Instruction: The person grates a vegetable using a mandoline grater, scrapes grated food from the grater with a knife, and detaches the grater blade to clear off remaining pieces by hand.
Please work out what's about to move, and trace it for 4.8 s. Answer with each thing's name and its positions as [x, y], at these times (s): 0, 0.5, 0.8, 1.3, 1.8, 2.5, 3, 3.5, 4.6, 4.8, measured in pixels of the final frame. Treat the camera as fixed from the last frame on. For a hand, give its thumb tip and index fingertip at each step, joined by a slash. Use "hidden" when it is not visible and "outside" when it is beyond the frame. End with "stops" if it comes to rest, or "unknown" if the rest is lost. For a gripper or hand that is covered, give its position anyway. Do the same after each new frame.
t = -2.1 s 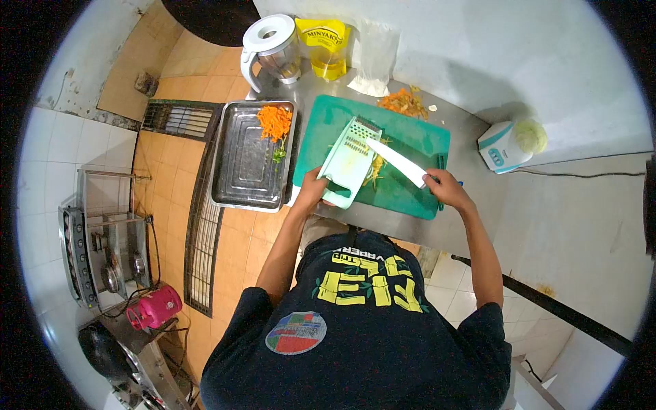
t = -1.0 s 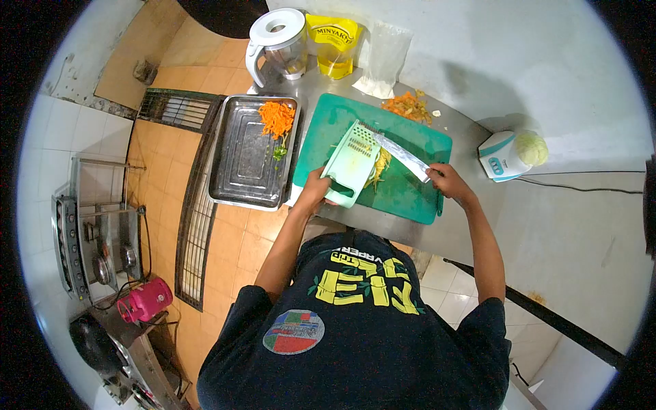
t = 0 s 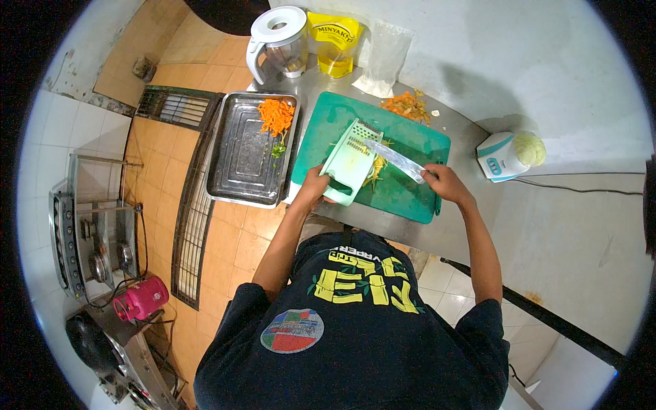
large steel kitchen knife: [406, 166] [403, 169] [401, 171] [420, 176] [404, 164] [385, 177] [386, 182] [395, 187] [422, 174] [428, 176]
left hand: [331, 175]/[335, 166] [331, 176]/[335, 167] [330, 176]/[334, 167] [330, 176]/[336, 166] [328, 174]/[332, 162] [331, 182]/[329, 165] [336, 183]/[338, 167] [334, 187]/[338, 171] [325, 186]/[329, 169] [321, 187]/[326, 170]
right hand: [424, 173]/[423, 172] [418, 177]/[418, 178] [417, 180]/[416, 185] [435, 183]/[438, 192] [417, 183]/[415, 185] [392, 209]/[393, 196] [401, 215]/[401, 193] [405, 215]/[404, 192] [416, 205]/[423, 185] [424, 207]/[429, 186]

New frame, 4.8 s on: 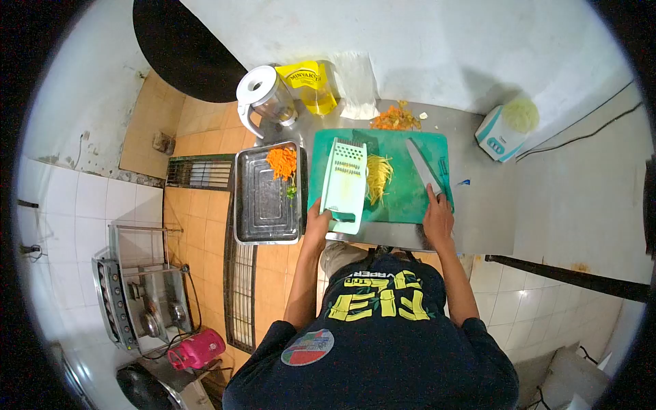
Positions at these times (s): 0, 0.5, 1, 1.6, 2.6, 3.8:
mint green mandoline grater: [344, 187] [356, 189] stops
small grater blade insert: [347, 169] [358, 169] [357, 172] [361, 172] [359, 173] [367, 171]
left hand: [329, 213]/[332, 198] [341, 218]/[341, 202] [343, 219]/[343, 202] [346, 219]/[347, 202] [347, 221]/[347, 205] [348, 214]/[348, 202]
right hand: [433, 208]/[431, 186] [380, 173]/[380, 178] [371, 171]/[366, 174] [373, 172]/[370, 172] [374, 161]/[368, 165] [379, 161]/[377, 167]

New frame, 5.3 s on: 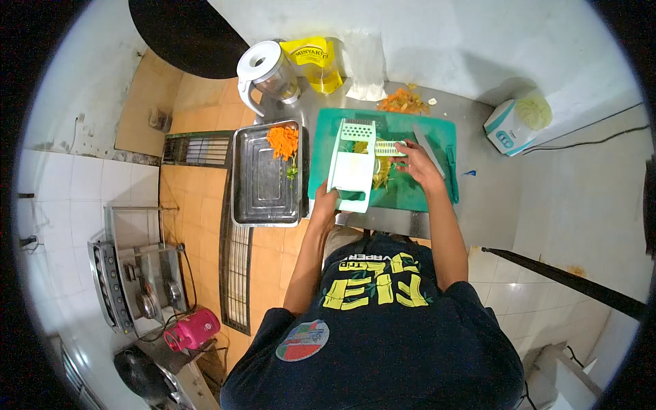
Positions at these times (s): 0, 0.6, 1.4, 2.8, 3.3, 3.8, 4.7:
mint green mandoline grater: [353, 167] [328, 162] [353, 157] [304, 175] [287, 158] [293, 149] [304, 142]
small grater blade insert: [388, 149] [392, 147] [404, 145] [393, 147] [394, 145] [408, 149] [418, 153]
left hand: [339, 191]/[342, 178] [318, 187]/[319, 173] [341, 176]/[345, 169] [285, 196]/[287, 181] [260, 155]/[270, 144] [266, 142]/[277, 137] [278, 132]/[292, 127]
right hand: [396, 143]/[396, 144] [409, 140]/[406, 146] [411, 144]/[410, 150] [405, 156]/[403, 157] [407, 156]/[404, 157] [420, 162]/[416, 162] [429, 166]/[426, 170]

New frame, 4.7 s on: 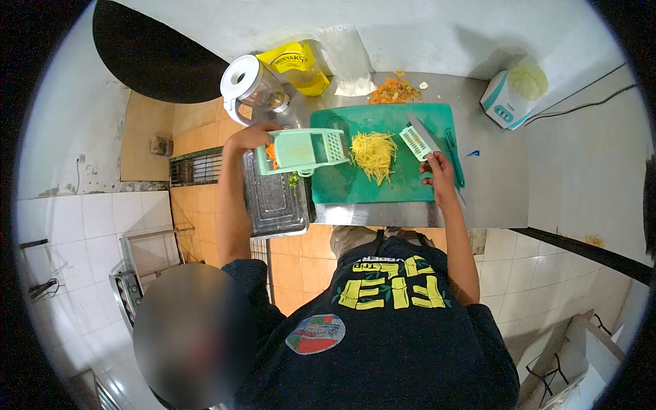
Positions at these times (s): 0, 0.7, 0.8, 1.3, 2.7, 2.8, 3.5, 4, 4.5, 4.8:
mint green mandoline grater: [298, 150] [290, 153] [296, 151] [292, 147] [325, 163] stops
large steel kitchen knife: [430, 143] [430, 143] [430, 143] [430, 143] [430, 143] [430, 143] [440, 155] [417, 144] [403, 163] [396, 169]
small grater blade insert: [415, 142] [413, 145] [416, 144] [416, 140] [361, 151] [370, 151] [374, 153] [370, 146] stops
left hand: [271, 145]/[284, 137] [268, 144]/[273, 142] [274, 139]/[282, 136] [269, 137]/[281, 132] [374, 161]/[379, 157] [376, 164]/[382, 160] [361, 158]/[356, 159] [358, 153]/[354, 153] stops
right hand: [428, 154]/[426, 159] [427, 156]/[424, 161] [429, 157]/[427, 161] [430, 152]/[427, 157] [382, 174]/[383, 170] [385, 177]/[385, 171] [446, 180]/[446, 163] [431, 171]/[429, 153] [422, 189]/[412, 171] [422, 194]/[411, 177]

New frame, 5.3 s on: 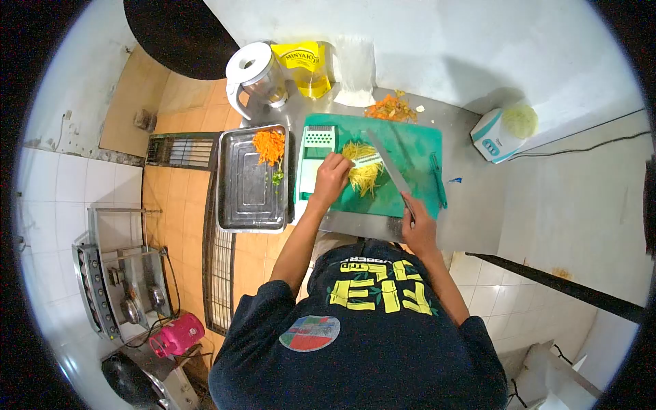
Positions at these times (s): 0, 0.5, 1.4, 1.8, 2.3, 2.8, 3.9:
small grater blade insert: [366, 161] [363, 164] [361, 166] [366, 166] [365, 169] [361, 168] [360, 144]
left hand: [347, 170]/[350, 168] [344, 173]/[348, 170] [345, 173]/[347, 170] [346, 174]/[348, 170] [343, 177]/[348, 173] [342, 176]/[345, 173] [349, 155]/[344, 154]
right hand: [408, 212]/[405, 194] [422, 215]/[414, 201] [421, 219]/[410, 202] [427, 212]/[418, 193] [430, 210]/[419, 197] [424, 213]/[414, 197] [412, 225]/[404, 205]

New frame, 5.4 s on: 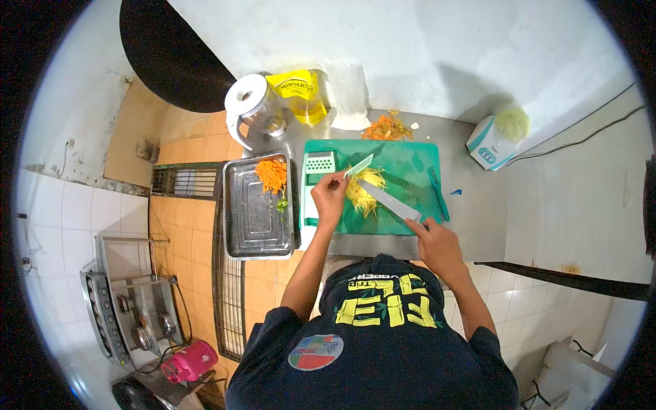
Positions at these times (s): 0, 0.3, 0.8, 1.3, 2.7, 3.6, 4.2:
large steel kitchen knife: [401, 209] [400, 210] [402, 208] [400, 208] [400, 210] [403, 208] [412, 199]

